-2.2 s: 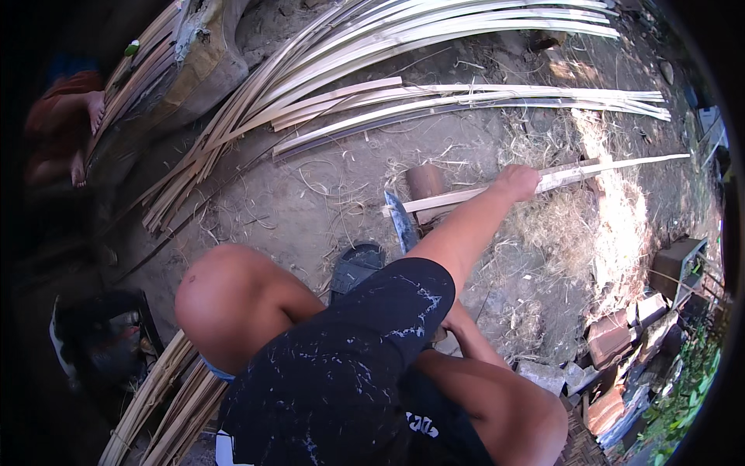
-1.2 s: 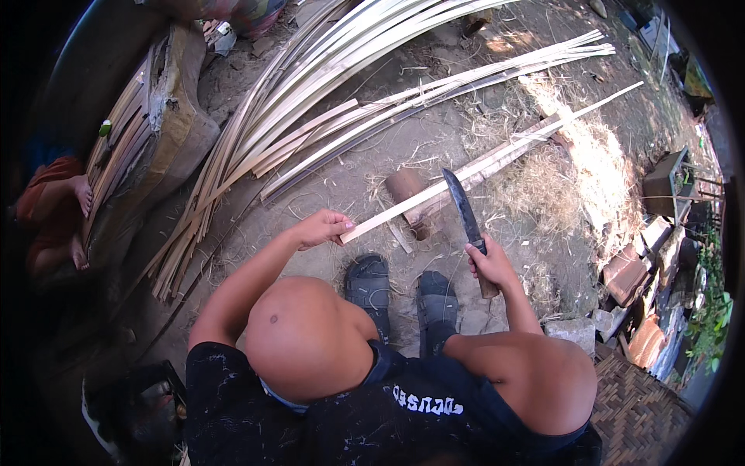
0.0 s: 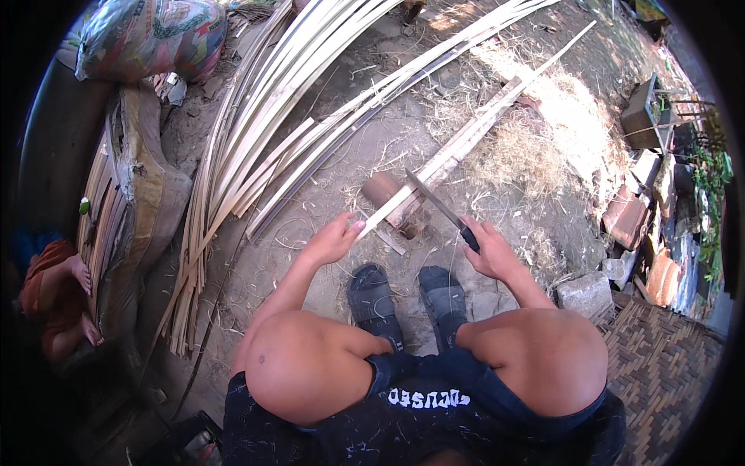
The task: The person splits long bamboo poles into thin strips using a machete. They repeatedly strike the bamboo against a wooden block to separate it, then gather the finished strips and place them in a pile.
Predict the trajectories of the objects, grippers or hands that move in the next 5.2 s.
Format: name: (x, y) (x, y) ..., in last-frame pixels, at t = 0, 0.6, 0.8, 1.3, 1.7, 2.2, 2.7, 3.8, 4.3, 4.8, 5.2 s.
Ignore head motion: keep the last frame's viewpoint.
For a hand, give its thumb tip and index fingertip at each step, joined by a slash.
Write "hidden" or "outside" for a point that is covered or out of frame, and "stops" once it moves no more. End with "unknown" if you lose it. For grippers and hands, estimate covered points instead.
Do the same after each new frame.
machete with wooden handle: (452, 217) (437, 208) (517, 164) (477, 173) (411, 245) (466, 187) (407, 242) (468, 174) (473, 181) (493, 173) (523, 170)
long pale bamboo strip: (477, 126) (486, 130) (481, 135) (478, 131) (469, 148) (439, 171) (457, 161) (448, 166) (418, 193) (414, 196) (422, 197)
left hand: (358, 221)/(355, 226) (351, 250)/(352, 264) (338, 256)/(336, 267) (348, 256)/(344, 270) (342, 272)/(339, 290) (320, 285)/(319, 299) (344, 259)/(345, 271) (345, 261)/(345, 282) (311, 283)/(308, 298) (319, 281)/(318, 288) (350, 257)/(342, 260)
right hand: (470, 249)/(469, 220) (474, 207)/(477, 194) (506, 183)/(509, 183) (491, 190)/(496, 187) (457, 224)/(461, 211) (465, 214)/(468, 200) (465, 213)/(469, 201) (474, 194)/(479, 189) (476, 208)/(481, 201) (491, 194)/(497, 190) (521, 186)/(527, 185)

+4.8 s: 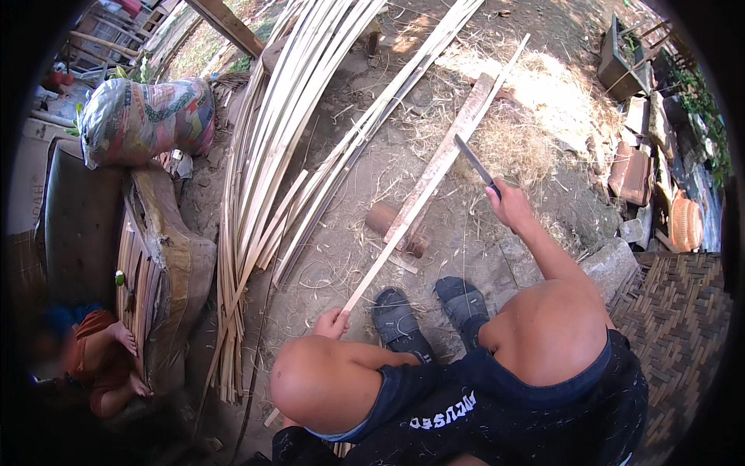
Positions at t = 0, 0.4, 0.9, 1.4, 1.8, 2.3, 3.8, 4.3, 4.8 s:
machete with wooden handle: (483, 174) (512, 162) (450, 197) (465, 188) (490, 165) (504, 158) (423, 241) (451, 201) (466, 185)
long pale bamboo strip: (413, 216) (419, 215) (406, 222) (390, 248) (382, 257) (388, 243) (372, 260) (362, 279) (353, 289)
left hand: (347, 311)/(347, 318) (369, 283)/(363, 288) (354, 291)/(357, 310) (343, 308)/(344, 318) (339, 317)/(339, 327) (363, 283)/(363, 291) (350, 287)/(351, 299) (345, 299)/(348, 312) (336, 309)/(338, 321)
right hand: (485, 195)/(491, 189) (514, 178)/(520, 175) (463, 219)/(465, 209) (476, 206)/(479, 196) (489, 184)/(494, 183) (506, 174)/(512, 176) (479, 209)/(482, 198) (462, 219)/(463, 205) (471, 219)/(471, 206)

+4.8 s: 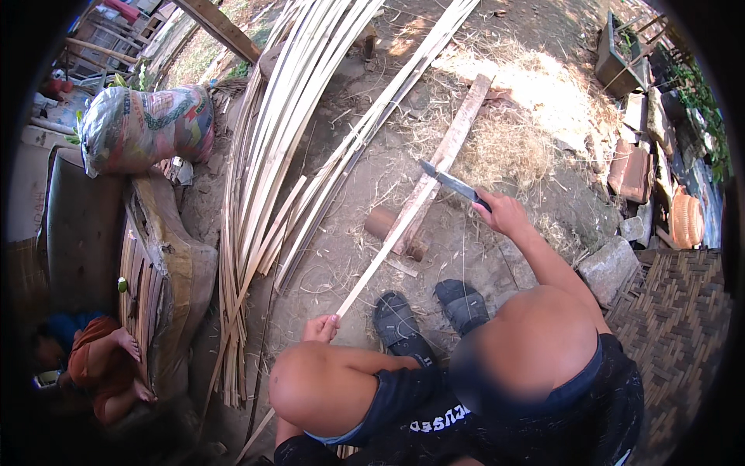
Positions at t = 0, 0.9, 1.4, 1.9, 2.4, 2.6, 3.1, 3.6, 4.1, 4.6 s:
machete with wooden handle: (463, 190) (452, 221) (432, 243) (488, 189) (438, 220) (455, 204) (470, 191) (487, 183) (477, 214) (472, 220)
long pale bamboo strip: (353, 296) (349, 303) (363, 284) (361, 289) (360, 286) (363, 286) (366, 283) (346, 268) (216, 247) hidden
left hand: (336, 316)/(339, 327) (333, 317)/(334, 331) (370, 283)/(364, 285) (363, 291)/(357, 297) (368, 274)/(373, 294) (367, 279)/(371, 299) (368, 278)/(370, 300) (344, 265)/(354, 279) (224, 236)/(215, 235) (298, 255)/(288, 251)
right hand: (468, 223)/(469, 211) (471, 235)/(473, 223) (455, 258)/(455, 243) (491, 201)/(495, 193) (452, 239)/(454, 228) (466, 222)/(469, 212) (480, 199)/(482, 191) (492, 198)/(494, 188) (487, 232)/(487, 219) (485, 241)/(488, 227)

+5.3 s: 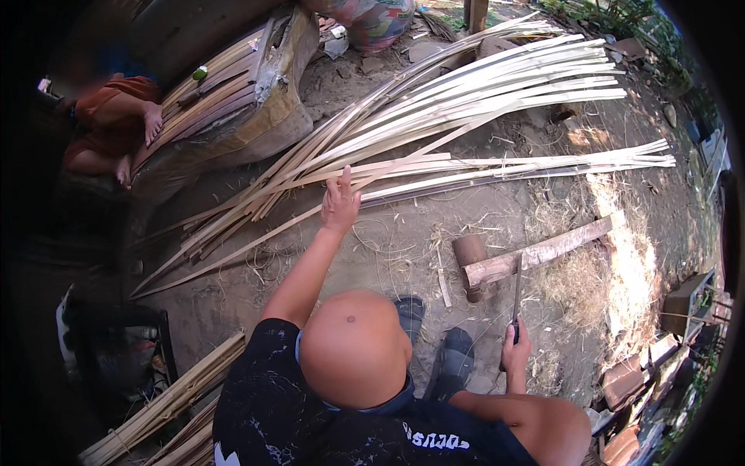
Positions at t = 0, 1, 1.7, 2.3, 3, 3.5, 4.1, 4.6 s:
machete with wooden handle: (517, 305) (504, 318) stops
small bunch of long bamboo strips: (349, 190) (326, 175) (328, 275) (289, 291) (277, 286) (274, 287) (276, 270) (318, 271)
left hand: (359, 195)/(347, 170) (343, 164)/(339, 158) (296, 286)/(258, 269) (248, 289)/(260, 270) (234, 288)/(243, 271) (235, 276)/(242, 267) (230, 265)/(245, 258) (219, 259)/(239, 255)
right hand: (510, 328)/(517, 319) (524, 320)/(536, 310) (490, 279)/(504, 267) (563, 294)/(581, 288) (577, 286)/(595, 279) (464, 301)/(452, 266) (473, 292)/(483, 274) (468, 292)/(495, 269)

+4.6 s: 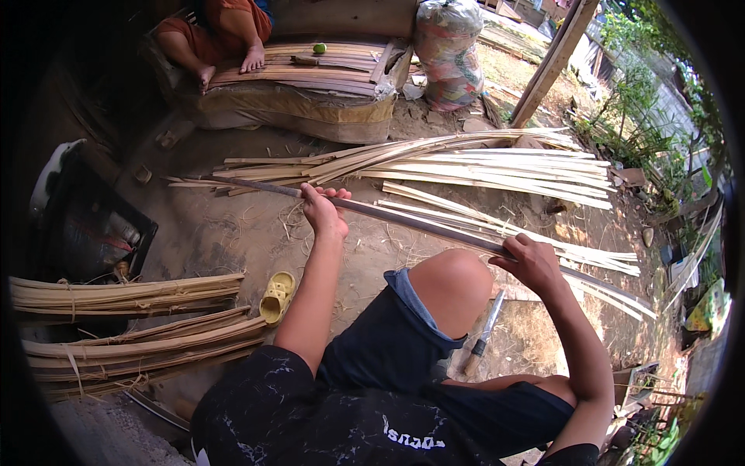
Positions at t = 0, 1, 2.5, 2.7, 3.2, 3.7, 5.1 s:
small bunch of long bamboo strips: (402, 219) (529, 112) (473, 150) (433, 154) (470, 147) (520, 134) (460, 231)
left hand: (303, 184)/(320, 191) (577, 86)/(609, 106) (459, 173)/(440, 179) (416, 196)/(401, 203) (400, 198)/(383, 203) (407, 167)/(405, 192) (439, 241)/(436, 253)
right hand: (495, 261)/(513, 251) (540, 98)/(523, 90) (623, 8)/(597, 2) (569, 10)/(539, 13) (612, 67)/(586, 55) (634, 96)/(613, 83) (551, 241)/(552, 249)

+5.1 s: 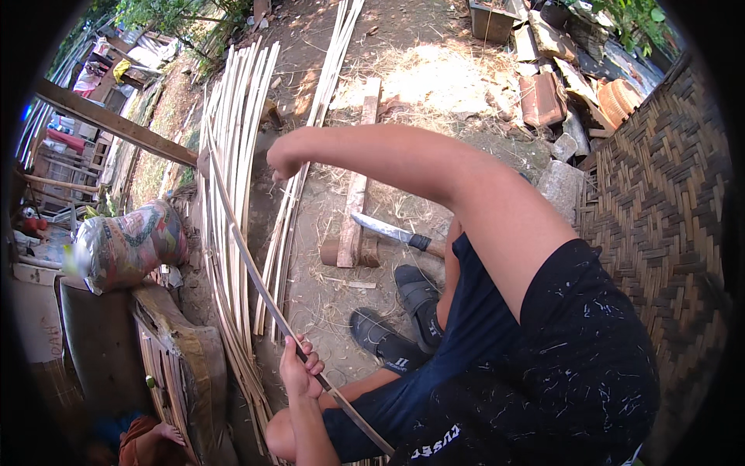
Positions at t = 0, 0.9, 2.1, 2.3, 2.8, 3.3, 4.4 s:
thin bamboo fiber tie: hidden hidden (538, 136) (459, 150) (457, 169) (533, 117) (434, 131)
right hand: (275, 183)/(289, 171) (524, 238)/(527, 235) (512, 158)/(516, 149) (463, 163)/(467, 156) (457, 169)/(458, 173) (543, 95)/(545, 97) (433, 138)/(447, 143)

